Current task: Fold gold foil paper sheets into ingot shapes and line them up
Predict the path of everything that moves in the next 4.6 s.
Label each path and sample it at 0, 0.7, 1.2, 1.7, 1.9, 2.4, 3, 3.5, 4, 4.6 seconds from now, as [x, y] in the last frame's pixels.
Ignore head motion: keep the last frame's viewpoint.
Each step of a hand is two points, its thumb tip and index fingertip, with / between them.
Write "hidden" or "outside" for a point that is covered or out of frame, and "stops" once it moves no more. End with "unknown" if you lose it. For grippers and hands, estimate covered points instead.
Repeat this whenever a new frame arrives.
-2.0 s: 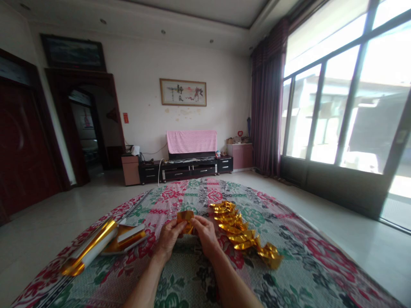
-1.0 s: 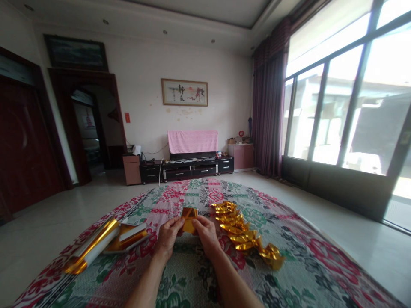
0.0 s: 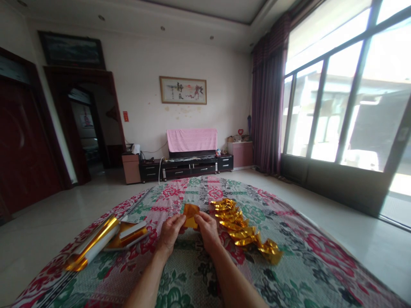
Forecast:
left hand: [185, 217]/[187, 217] [185, 216]/[186, 215] [185, 217]/[186, 214] [186, 217]/[187, 214] [188, 218]/[188, 209] [183, 224]/[193, 212] [189, 225]/[195, 217] [187, 219]/[189, 215] [187, 219]/[188, 213] [183, 218]/[176, 203]

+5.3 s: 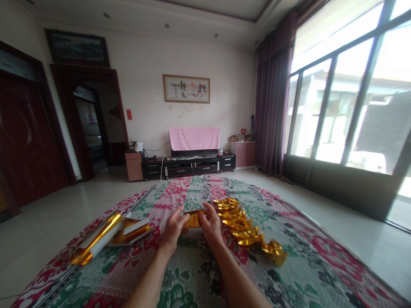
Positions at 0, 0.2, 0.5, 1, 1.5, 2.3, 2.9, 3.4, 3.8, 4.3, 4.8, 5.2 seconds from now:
left hand: [187, 214]/[184, 207] [189, 213]/[190, 214] [189, 215]/[189, 216] [186, 214]/[185, 215] [186, 211]/[183, 203] [186, 213]/[188, 210] stops
right hand: [200, 211]/[202, 204] [200, 210]/[203, 203] [200, 213]/[201, 205] [195, 225]/[192, 214] [198, 216]/[195, 213] [200, 213]/[198, 208] stops

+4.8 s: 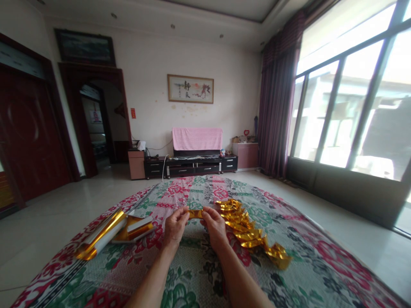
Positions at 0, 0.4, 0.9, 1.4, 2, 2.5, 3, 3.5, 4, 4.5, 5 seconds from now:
left hand: [188, 212]/[188, 208] [189, 212]/[188, 208] [188, 212]/[187, 207] [189, 213]/[188, 208] [189, 213]/[188, 208] [189, 219]/[193, 211] [192, 217]/[197, 215] [191, 216]/[196, 219] [190, 214]/[195, 216] stops
right hand: [203, 212]/[203, 209] [203, 212]/[203, 209] [203, 211]/[203, 207] [203, 211]/[203, 207] [203, 212]/[203, 209] [201, 213]/[200, 211] [199, 216]/[196, 215] [198, 216]/[198, 208] [197, 215]/[195, 216] stops

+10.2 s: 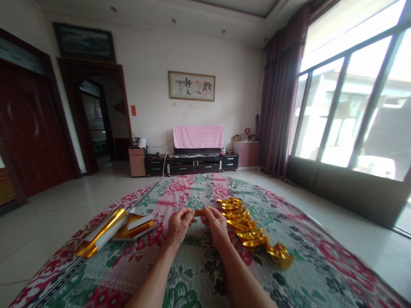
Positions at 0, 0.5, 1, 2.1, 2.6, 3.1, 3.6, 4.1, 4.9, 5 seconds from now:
small gold foil sheet: [198, 212] [199, 212] [198, 214] [196, 222] [195, 227] stops
left hand: [194, 211]/[193, 213] [193, 211]/[193, 211] [191, 211]/[192, 213] [188, 218]/[189, 223] [188, 222]/[188, 226] [187, 223]/[188, 226] [188, 223]/[188, 223] [189, 222]/[188, 226] [186, 225]/[189, 225] [185, 225]/[189, 226]
right hand: [206, 208]/[203, 209] [206, 208]/[203, 211] [205, 208]/[202, 210] [205, 217]/[201, 219] [204, 221]/[201, 224] stops

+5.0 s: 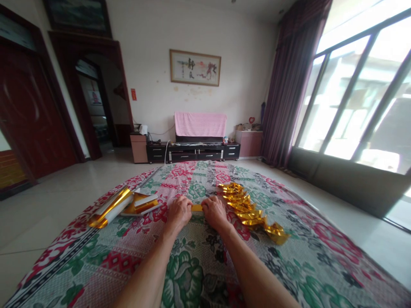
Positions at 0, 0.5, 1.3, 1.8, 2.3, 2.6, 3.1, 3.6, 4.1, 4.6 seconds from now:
small gold foil sheet: [196, 208] [198, 208] [195, 208] [196, 206] [195, 207] [195, 207] [196, 206] [197, 201] stops
left hand: [188, 205]/[192, 207] [195, 207]/[192, 207] [183, 208]/[190, 207] [195, 207]/[191, 207] [187, 208]/[190, 204] [184, 208]/[191, 204] [186, 204]/[192, 202] [195, 202]/[194, 195] [186, 190]/[189, 195] [190, 194]/[191, 191]
right hand: [205, 204]/[202, 206] [204, 204]/[202, 206] [205, 205]/[202, 207] [201, 206]/[203, 207] [205, 206]/[202, 205] [205, 206]/[202, 205] [207, 204]/[203, 204] [207, 198]/[203, 198] [208, 196]/[203, 195] [205, 198]/[201, 197]

